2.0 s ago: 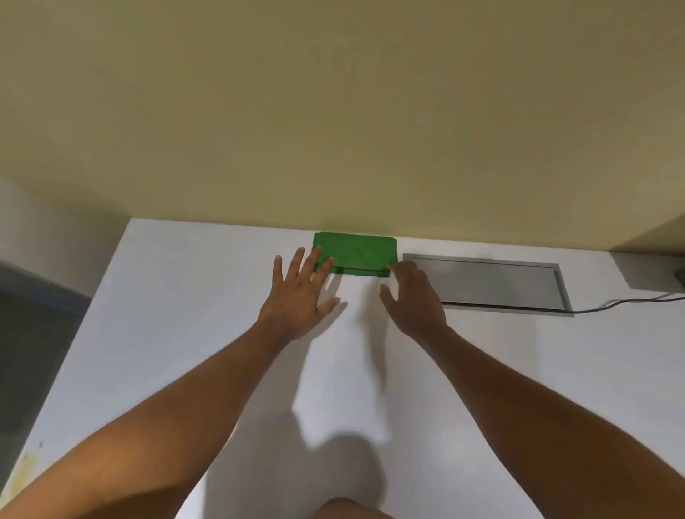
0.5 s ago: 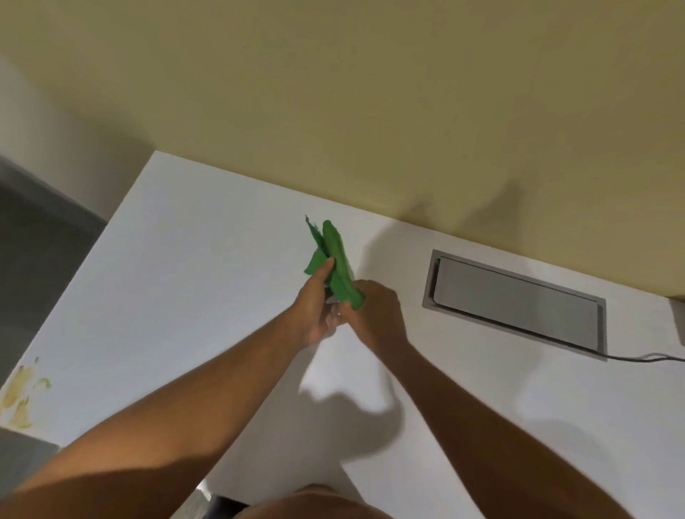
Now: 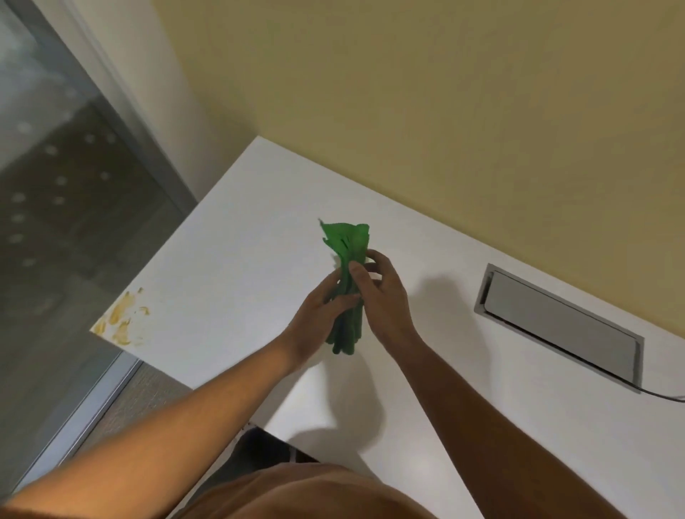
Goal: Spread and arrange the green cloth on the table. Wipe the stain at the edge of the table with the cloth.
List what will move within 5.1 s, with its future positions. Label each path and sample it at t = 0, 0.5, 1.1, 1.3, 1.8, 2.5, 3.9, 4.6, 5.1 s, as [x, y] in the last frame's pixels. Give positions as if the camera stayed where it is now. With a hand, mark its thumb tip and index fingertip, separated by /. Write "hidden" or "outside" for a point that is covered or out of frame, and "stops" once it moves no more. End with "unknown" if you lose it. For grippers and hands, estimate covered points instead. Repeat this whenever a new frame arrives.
green cloth: [346, 284] [241, 301] [181, 221] [185, 266] [190, 302] [163, 304] [157, 323] [151, 314] [151, 340]
left hand: [355, 290]/[362, 268] [227, 273]/[237, 270] [129, 236]/[142, 223] [132, 294]/[154, 287] [173, 374]/[173, 353] [200, 355]/[160, 369] [252, 364]/[212, 351] [254, 364]/[220, 350] [251, 365]/[208, 351]
right hand: [355, 262]/[357, 251] [262, 264]/[255, 276] [229, 227]/[223, 217] [239, 294]/[229, 287] [181, 301]/[199, 278] [152, 330]/[133, 306] [144, 354]/[121, 319] [119, 344]/[116, 300] [158, 359]/[124, 351]

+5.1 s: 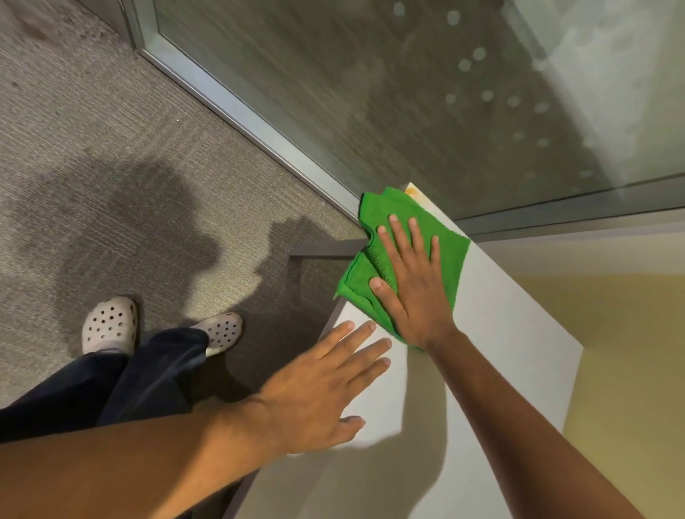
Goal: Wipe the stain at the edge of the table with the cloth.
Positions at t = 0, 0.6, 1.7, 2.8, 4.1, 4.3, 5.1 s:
green cloth: [402, 263] [390, 252] [389, 264] [393, 270] [373, 263] [400, 203] [398, 217]
left hand: [370, 412]/[391, 347] [368, 411]/[388, 347] [368, 416]/[379, 351] [371, 413]/[392, 348] [356, 415]/[378, 349] [357, 415]/[374, 350] [367, 410]/[388, 346]
right hand: [376, 271]/[386, 225] [366, 255]/[364, 211] [366, 264]/[394, 227] [378, 269]/[389, 230] [350, 271]/[359, 257] [386, 197]/[400, 197] [387, 196]/[403, 183]

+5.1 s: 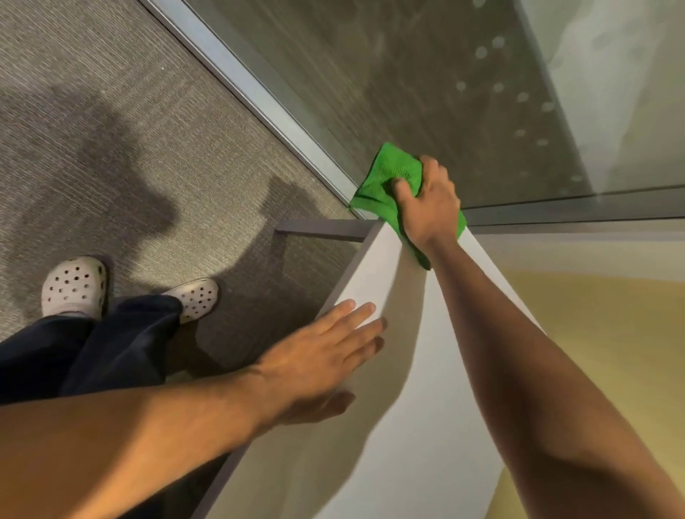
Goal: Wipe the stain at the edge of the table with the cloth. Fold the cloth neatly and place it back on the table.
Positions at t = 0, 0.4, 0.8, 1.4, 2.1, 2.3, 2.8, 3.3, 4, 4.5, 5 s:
green cloth: [405, 200] [394, 240] [408, 191] [415, 196] [410, 199] [411, 194] [393, 240] [416, 263] [401, 317] [404, 331] [399, 336]
left hand: [362, 387]/[386, 327] [361, 390]/[378, 326] [362, 388]/[388, 327] [361, 387]/[385, 325] [360, 388]/[383, 329] [352, 390]/[373, 338] [334, 430]/[378, 386] [334, 429]/[364, 394] [365, 269]/[350, 250] [345, 297]/[345, 305] [406, 254]/[400, 231]
right hand: [398, 177]/[412, 166] [361, 247]/[387, 207] [404, 165]/[413, 170] [418, 172]/[418, 175] [387, 188]/[394, 183] [401, 172]/[422, 151] [371, 254]/[382, 211] [394, 271]/[414, 238] [341, 334]/[369, 304] [333, 324]/[353, 312] [453, 337]/[448, 318]

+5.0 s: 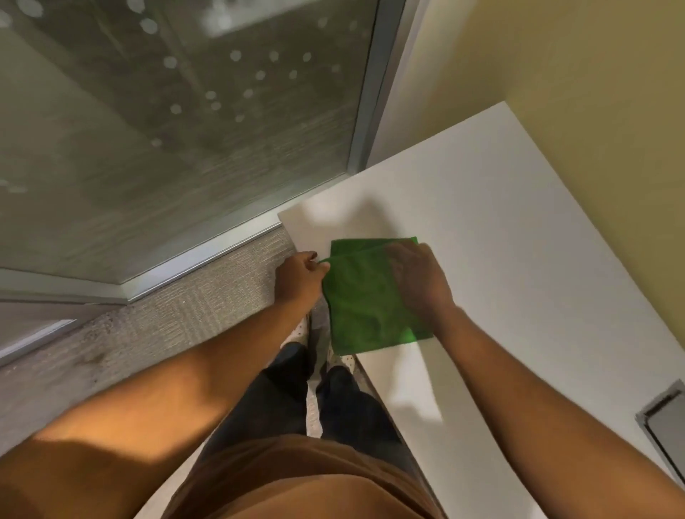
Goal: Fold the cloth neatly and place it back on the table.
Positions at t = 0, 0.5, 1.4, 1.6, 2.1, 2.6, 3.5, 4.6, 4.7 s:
green cloth: [378, 295] [378, 295] [392, 281] [412, 250] [416, 266] [410, 273] [416, 265] [409, 266] [423, 278]
left hand: [327, 264]/[314, 253] [332, 265]/[329, 261] [365, 227]/[364, 225] [382, 199]/[383, 199] [346, 287]/[356, 284] [408, 235]/[392, 222] [387, 247]/[366, 232] [394, 261]/[379, 258] [408, 252]/[380, 237]
right hand: [396, 260]/[386, 252] [409, 257]/[404, 255] [433, 237]/[433, 235] [459, 217]/[459, 207] [428, 326]/[427, 323] [461, 265]/[464, 248] [436, 291]/[465, 294] [410, 257]/[413, 254] [422, 270]/[427, 259]

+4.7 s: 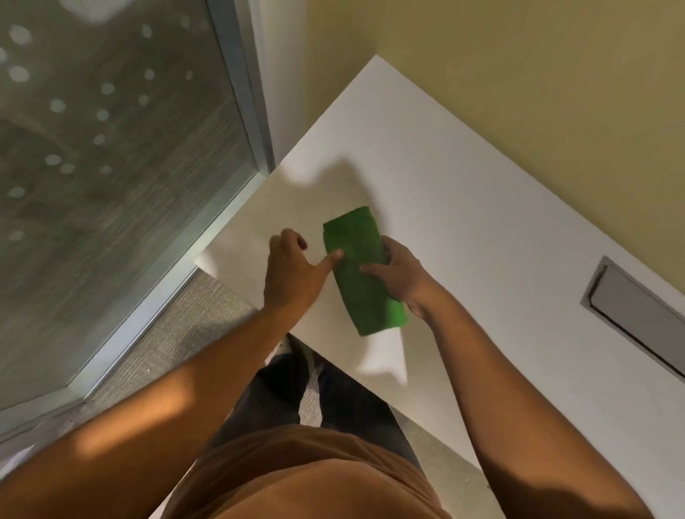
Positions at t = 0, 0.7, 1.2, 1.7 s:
green cloth: [364, 271] [510, 292] [578, 241] [581, 230]
left hand: [339, 252]/[307, 247] [493, 262]/[482, 257] [546, 227]/[542, 216] [560, 240]/[563, 221]
right hand: [359, 264]/[360, 249] [542, 319]/[525, 303] [613, 264]/[626, 249] [579, 257]/[587, 241]

